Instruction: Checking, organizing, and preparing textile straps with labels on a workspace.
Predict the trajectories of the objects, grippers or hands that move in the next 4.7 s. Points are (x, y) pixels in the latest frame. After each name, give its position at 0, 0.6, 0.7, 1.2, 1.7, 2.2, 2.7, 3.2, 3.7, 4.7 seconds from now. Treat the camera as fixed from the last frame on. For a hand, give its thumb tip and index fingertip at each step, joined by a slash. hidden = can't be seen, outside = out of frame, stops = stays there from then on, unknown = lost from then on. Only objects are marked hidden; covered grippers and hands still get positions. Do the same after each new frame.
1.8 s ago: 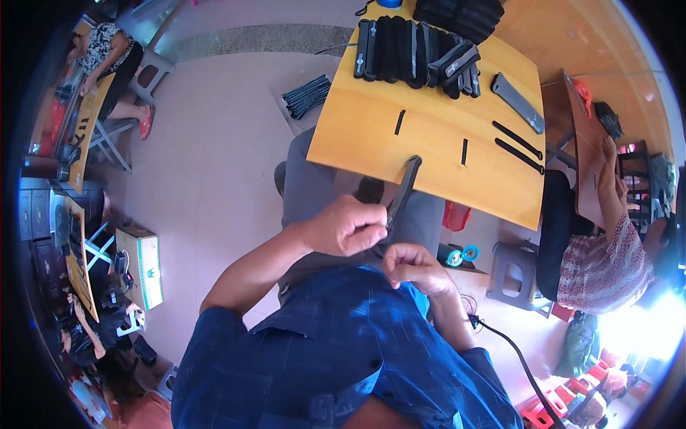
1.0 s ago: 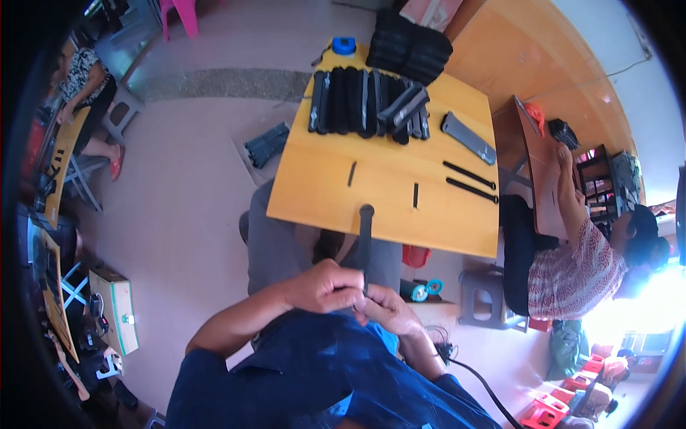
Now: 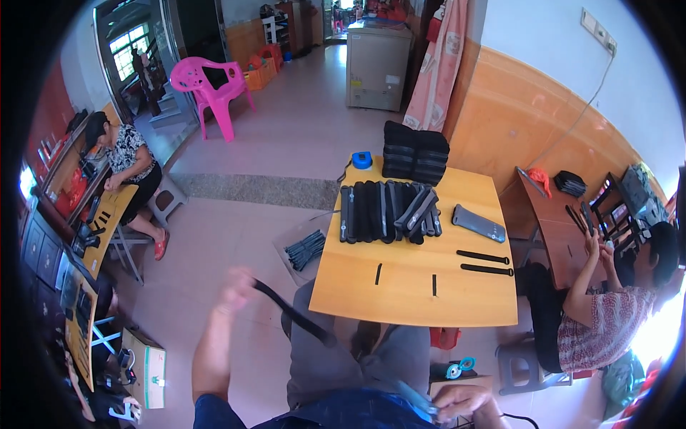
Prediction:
gray labeled strap stack: (416, 399) (405, 305) (408, 302) (405, 290) (404, 290) (404, 290) (404, 290) (404, 290) (404, 290) (386, 314)
black strap with loop end: (292, 312) (226, 283) (232, 286) (251, 305) (385, 334) (484, 301) (489, 295) (492, 286) stops
left hand: (230, 269)/(235, 273) (184, 283)/(193, 289) (190, 282)/(199, 290) (214, 300)/(220, 309) (368, 376)/(342, 371) (392, 364)/(378, 365) (367, 364)/(356, 369) (371, 364)/(359, 369) (368, 362)/(358, 366) (351, 322)/(350, 311)
right hand: (441, 416)/(448, 418) (391, 335)/(386, 343) (390, 327)/(385, 336) (382, 316)/(385, 334) (389, 335)/(360, 338) (482, 298)/(475, 302) (488, 298)/(495, 301) (478, 290)/(501, 284) (462, 286)/(483, 272) (377, 316)/(378, 311)

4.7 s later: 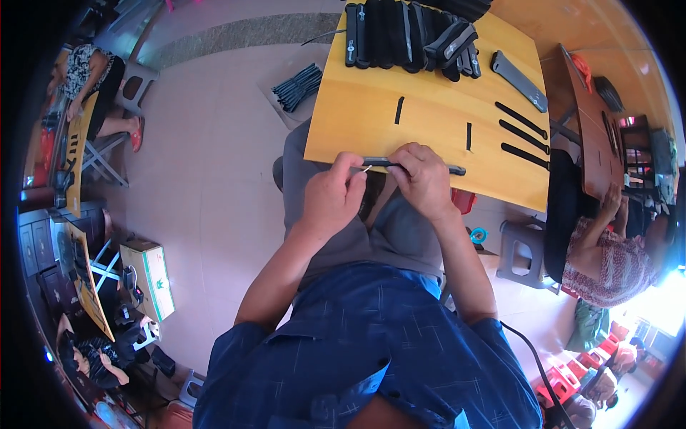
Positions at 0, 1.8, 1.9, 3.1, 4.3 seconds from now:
gray labeled strap stack: (405, 165) (395, 170) (395, 170) (396, 168) (436, 185)
left hand: (359, 175)/(359, 159) (350, 161)/(353, 150) (350, 162)/(354, 152) (350, 159)/(358, 155) (381, 199)/(389, 199)
right hand: (393, 168)/(394, 160) (385, 170)/(386, 164) (384, 170)/(386, 164) (385, 168)/(387, 161) (387, 205)/(380, 199)

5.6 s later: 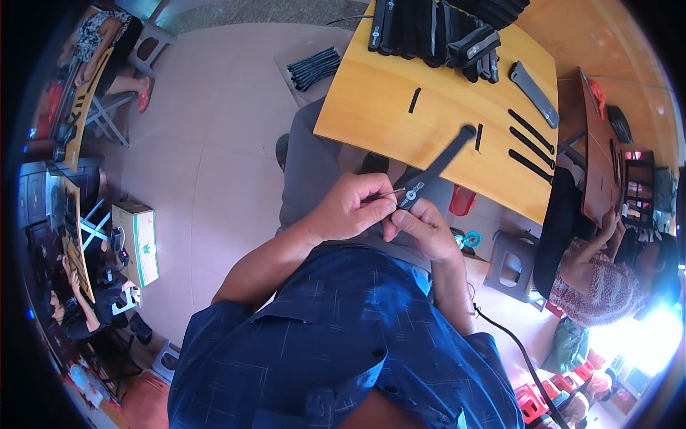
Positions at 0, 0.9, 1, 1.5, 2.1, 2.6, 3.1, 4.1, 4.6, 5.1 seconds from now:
gray labeled strap stack: (432, 172) (379, 165) (368, 169) (508, 192) (472, 173) (465, 170) (456, 173) (445, 170) (420, 149) (412, 148)
black strap with loop end: hidden hidden hidden (152, 113) (354, 74) (355, 87) (384, 71) (392, 77) stops
small metal pick: (396, 192) (376, 202) (374, 204) hidden hidden (305, 91) (332, 65) (396, 197) (376, 165) (357, 137)
left hand: (395, 206)/(391, 210) (384, 233)/(364, 227) (362, 207)/(343, 205) (122, 143)/(131, 137) (303, 70)/(307, 82) (308, 94)/(301, 109) (338, 69)/(330, 80) (399, 208)/(410, 181) (372, 158)/(371, 149) (356, 144)/(353, 135)
right hand: (396, 212)/(383, 212) (385, 232)/(378, 243) (388, 237)/(384, 249) (507, 258)/(486, 271) (439, 211)/(420, 205) (438, 206)/(420, 201) (426, 209)/(410, 202) (413, 190)/(397, 178) (391, 177)/(379, 171) (388, 150)/(390, 140)

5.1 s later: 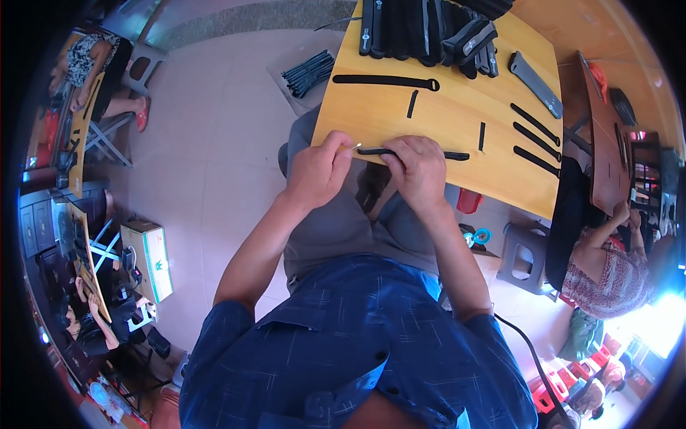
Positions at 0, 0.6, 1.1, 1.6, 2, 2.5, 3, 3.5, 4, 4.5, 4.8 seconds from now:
small metal pick: (355, 147) (375, 154) (373, 156) (377, 158) (376, 158) (375, 155) (367, 152) (365, 152) (349, 148) (362, 155) (362, 147)
left hand: (354, 155)/(351, 145) (367, 159)/(365, 155) (367, 159)/(371, 148) (366, 161)/(373, 148) (366, 160)/(374, 148) (364, 157)/(373, 149) (357, 152)/(367, 146) (354, 151)/(365, 147) (339, 148)/(350, 139) (353, 156)/(363, 149) (354, 146)/(363, 143)

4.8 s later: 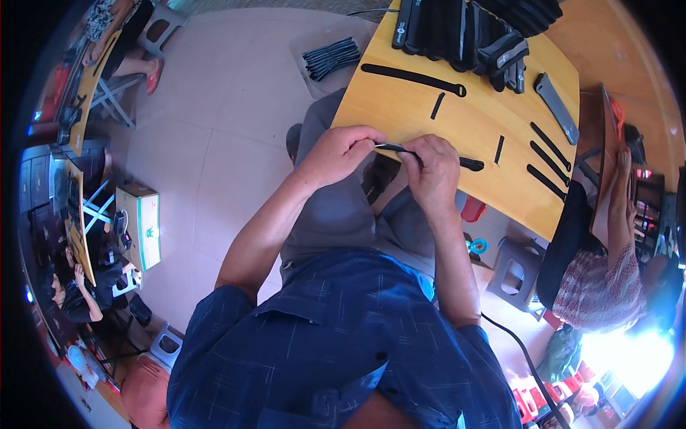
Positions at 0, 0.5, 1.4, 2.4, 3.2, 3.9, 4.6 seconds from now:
gray labeled strap stack: (427, 154) (413, 145) (416, 136) (416, 141) (455, 162) (474, 180) (475, 177)
small metal pick: (379, 145) hidden hidden hidden (400, 166) (415, 173) (430, 180)
left hand: (372, 143)/(381, 141) (348, 132)/(358, 131) (359, 122)/(370, 120) (356, 129)/(367, 132) (389, 164)/(403, 160) (414, 179)/(432, 172) (419, 175)/(436, 172)
right hand: (409, 154)/(412, 152) (384, 151)/(391, 147) (386, 142)/(394, 137) (374, 148)/(381, 145) (404, 193)/(406, 188) (429, 183)/(420, 181) (429, 185)/(421, 180)

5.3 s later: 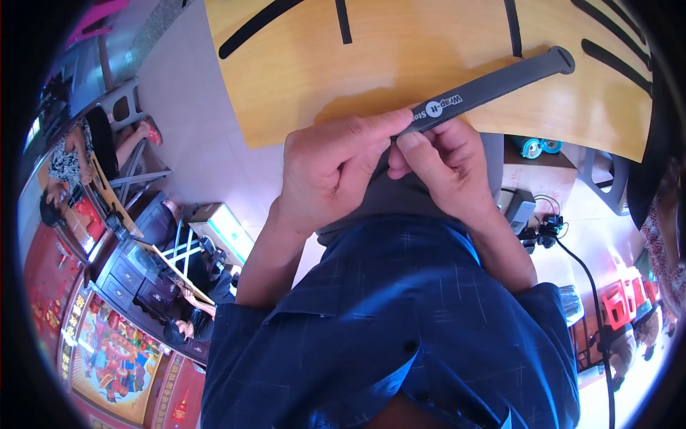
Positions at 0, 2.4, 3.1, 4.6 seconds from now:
gray labeled strap stack: (480, 91) (498, 197) (446, 120) (332, 156)
left hand: (378, 136)/(401, 115) (369, 235)/(391, 242) (376, 232)/(387, 220) (373, 266)/(338, 245)
right hand: (402, 137)/(393, 131) (399, 230)/(387, 224) (404, 213)/(397, 210) (367, 251)/(372, 249)

